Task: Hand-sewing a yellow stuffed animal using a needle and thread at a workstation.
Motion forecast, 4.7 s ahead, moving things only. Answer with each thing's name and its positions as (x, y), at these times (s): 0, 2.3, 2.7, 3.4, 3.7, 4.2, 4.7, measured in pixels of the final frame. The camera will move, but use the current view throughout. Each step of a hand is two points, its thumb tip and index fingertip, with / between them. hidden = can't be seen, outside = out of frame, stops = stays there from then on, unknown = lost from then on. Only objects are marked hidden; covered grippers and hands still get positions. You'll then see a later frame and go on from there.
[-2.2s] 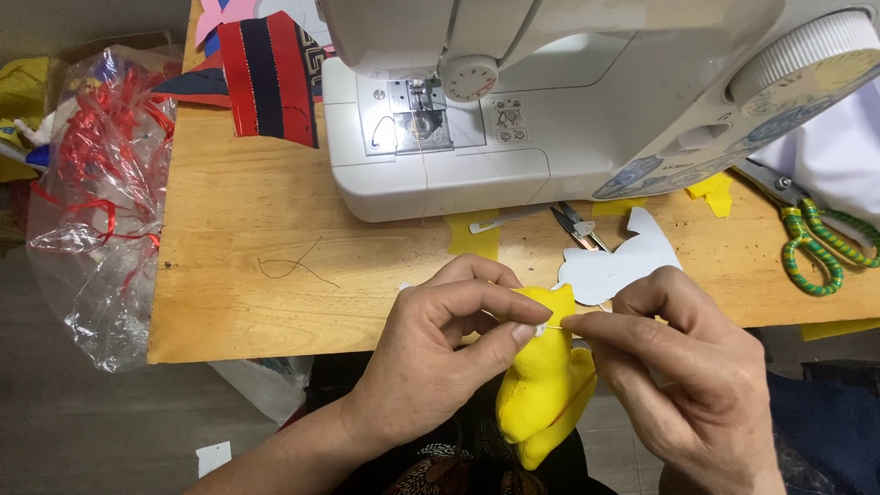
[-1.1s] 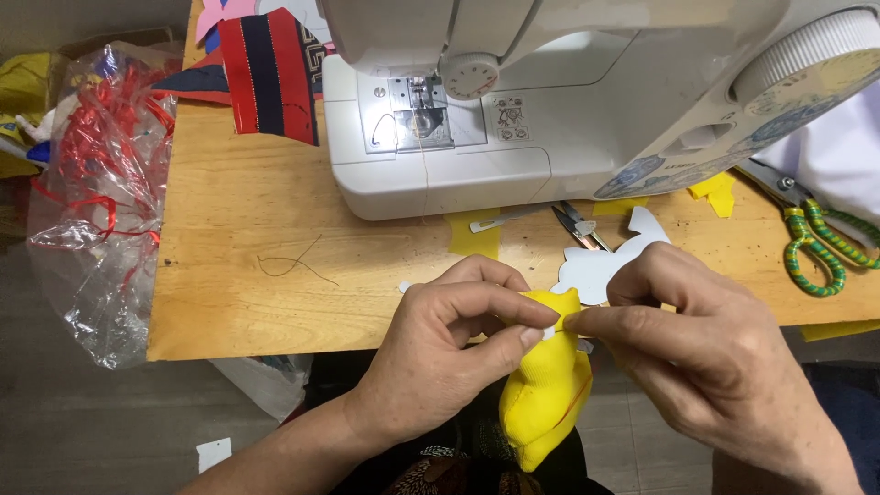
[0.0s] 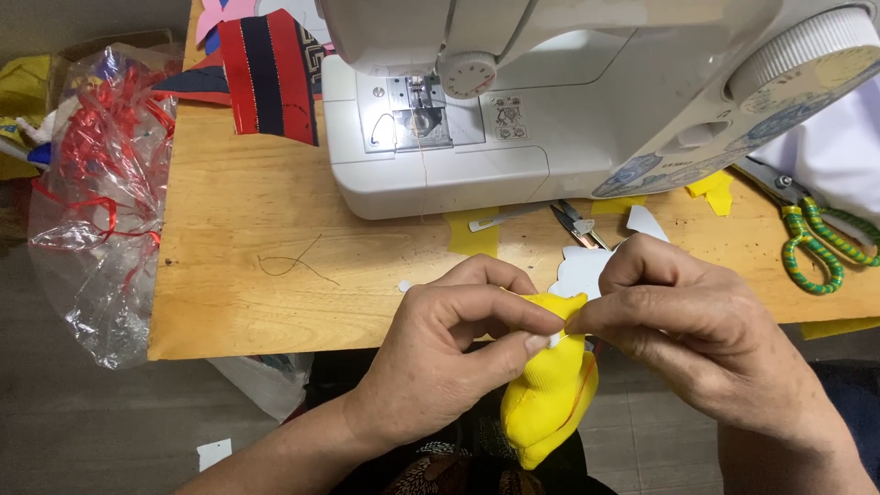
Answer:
yellow stuffed animal: (549, 381) (513, 325) (516, 323) (560, 352) (550, 363) (546, 362) (534, 374)
sewing needle with red thread: (565, 329) hidden hidden hidden (594, 370) (592, 357) (543, 345)
left hand: (544, 339)/(560, 327) (485, 276)/(490, 262) (485, 276)/(489, 259) (525, 319)/(527, 293) (523, 331)/(529, 303) (524, 326)/(528, 312) (519, 317)/(522, 310)

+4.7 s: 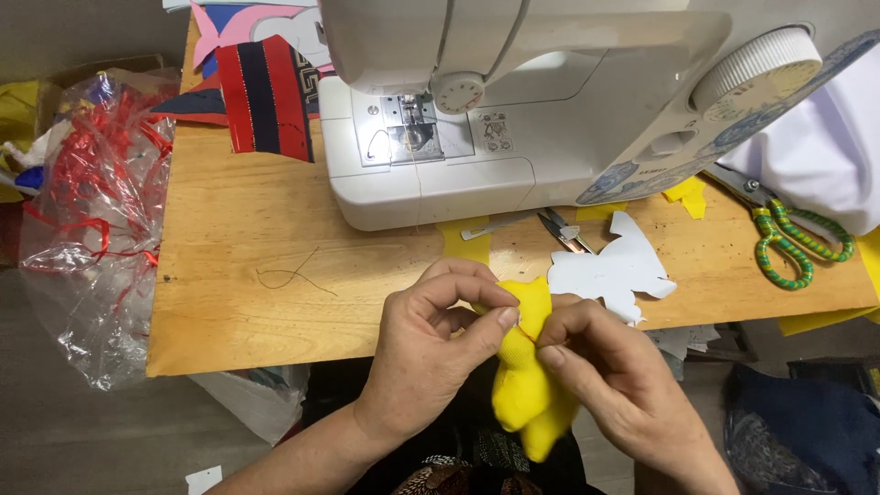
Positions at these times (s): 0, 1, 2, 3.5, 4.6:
yellow stuffed animal: (529, 368) (516, 358) (513, 379) (520, 378) (528, 382)
sewing needle with red thread: (536, 342) (518, 335) (527, 332) (532, 331) (535, 340)
left hand: (512, 315)/(515, 309) (504, 313)/(501, 288) (510, 322)/(503, 310) (517, 324)/(510, 310) (524, 332)/(516, 315)
right hand: (552, 352)/(549, 357) (535, 341)/(531, 341) (554, 337)/(542, 329) (559, 338)/(550, 334) (565, 346)/(553, 342)

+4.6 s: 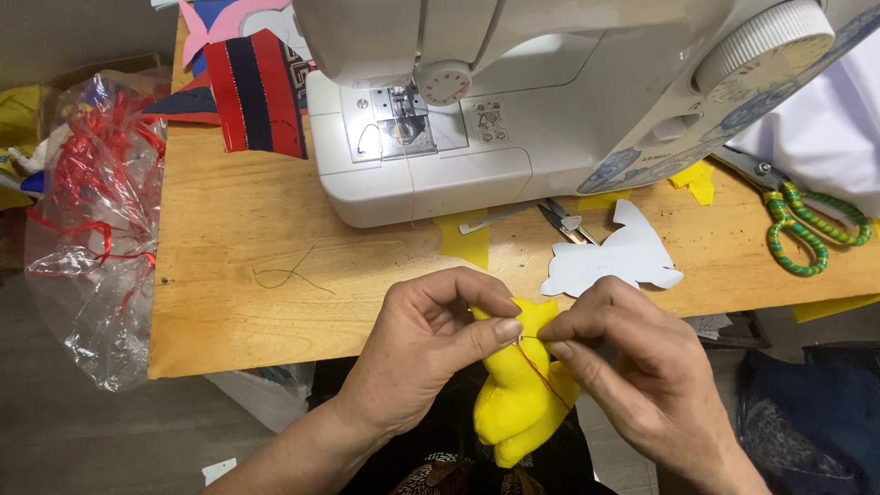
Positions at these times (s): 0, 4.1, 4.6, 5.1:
yellow stuffed animal: (523, 381) (479, 350) (479, 350) (489, 368)
left hand: (518, 330)/(510, 312) (478, 284)/(477, 267) (478, 286)/(480, 271) (494, 306)/(495, 286)

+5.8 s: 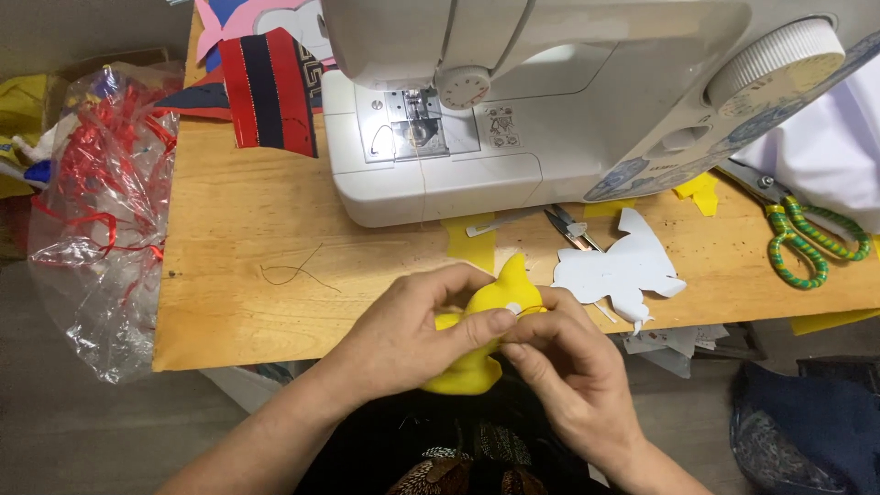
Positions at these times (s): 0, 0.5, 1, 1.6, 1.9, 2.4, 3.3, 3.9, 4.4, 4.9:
yellow stuffed animal: (478, 334) (474, 370) (474, 376) (476, 374) (479, 371) (483, 367) (490, 367) (495, 368) (501, 374) (505, 377)
sewing needle with red thread: (503, 342) (559, 340) (503, 380) (558, 352) (536, 340) (536, 336) (543, 340) (546, 342) (555, 344) (557, 346)
left hand: (508, 314)/(505, 297) (516, 340)/(519, 330) (514, 326)/(518, 331) (513, 324)/(513, 335) (516, 327)/(519, 334) (520, 325)/(514, 337) (524, 331)/(520, 337) (530, 332)/(528, 336) (542, 336)/(537, 343) (543, 338)/(532, 347)
right hand: (512, 351)/(506, 343) (579, 352)/(573, 348) (530, 378)/(522, 367) (575, 359)/(569, 353) (565, 340)/(559, 335) (563, 342)/(556, 331) (568, 349)/(559, 343) (570, 351)/(565, 351) stops

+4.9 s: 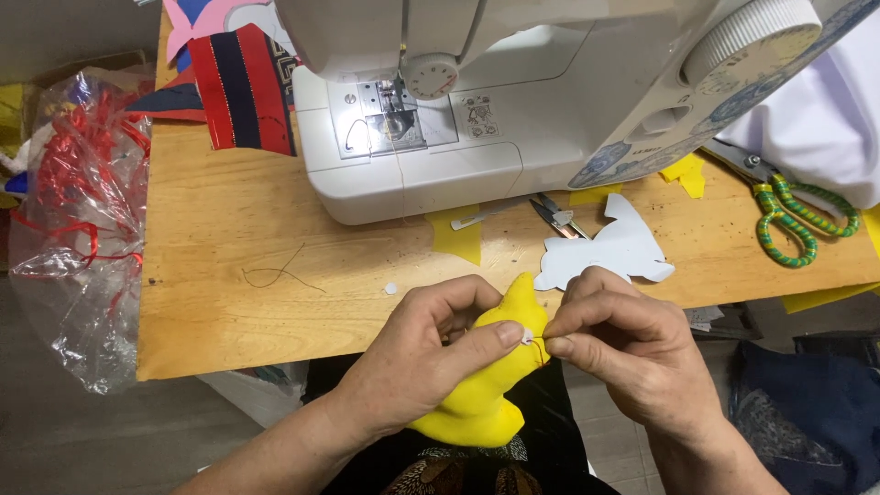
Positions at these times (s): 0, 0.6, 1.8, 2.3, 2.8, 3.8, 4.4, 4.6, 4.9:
yellow stuffed animal: (485, 371) (490, 359) (462, 364) (457, 364) (451, 372) (470, 289) (455, 273) (446, 270) (437, 262)
sewing needle with red thread: (539, 337) (537, 324) hidden hidden hidden (547, 328) (578, 343) (568, 361) (536, 389)
left hand: (521, 330)/(512, 339) (524, 322)/(513, 332) (496, 318)/(492, 319) (496, 324)/(490, 324) (509, 331)/(511, 334) (472, 402)/(484, 386) (509, 290)/(506, 264) (515, 299)/(508, 264) (509, 293)/(505, 247)
right hand: (554, 346)/(551, 337) (545, 329)/(550, 325) unknown

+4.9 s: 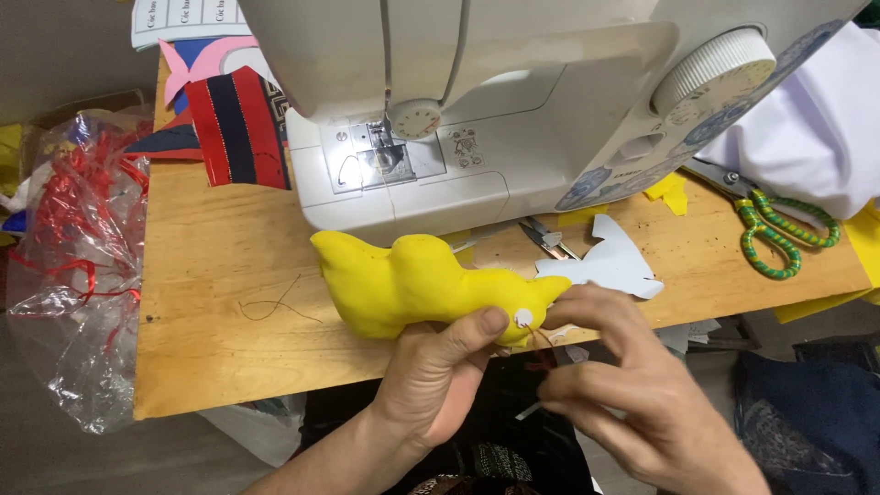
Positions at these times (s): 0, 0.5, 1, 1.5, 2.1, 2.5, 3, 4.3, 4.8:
sewing needle with red thread: (529, 410) (541, 331) (537, 330) (526, 330) (534, 336) (529, 338) stops
right hand: (561, 400)/(549, 402) (564, 346)/(556, 328) (556, 344)/(550, 326) (547, 342)/(543, 330) (556, 348)/(546, 340) (552, 347)/(542, 342) (546, 347)/(538, 342) (550, 353)/(540, 347) (549, 357)/(540, 346)

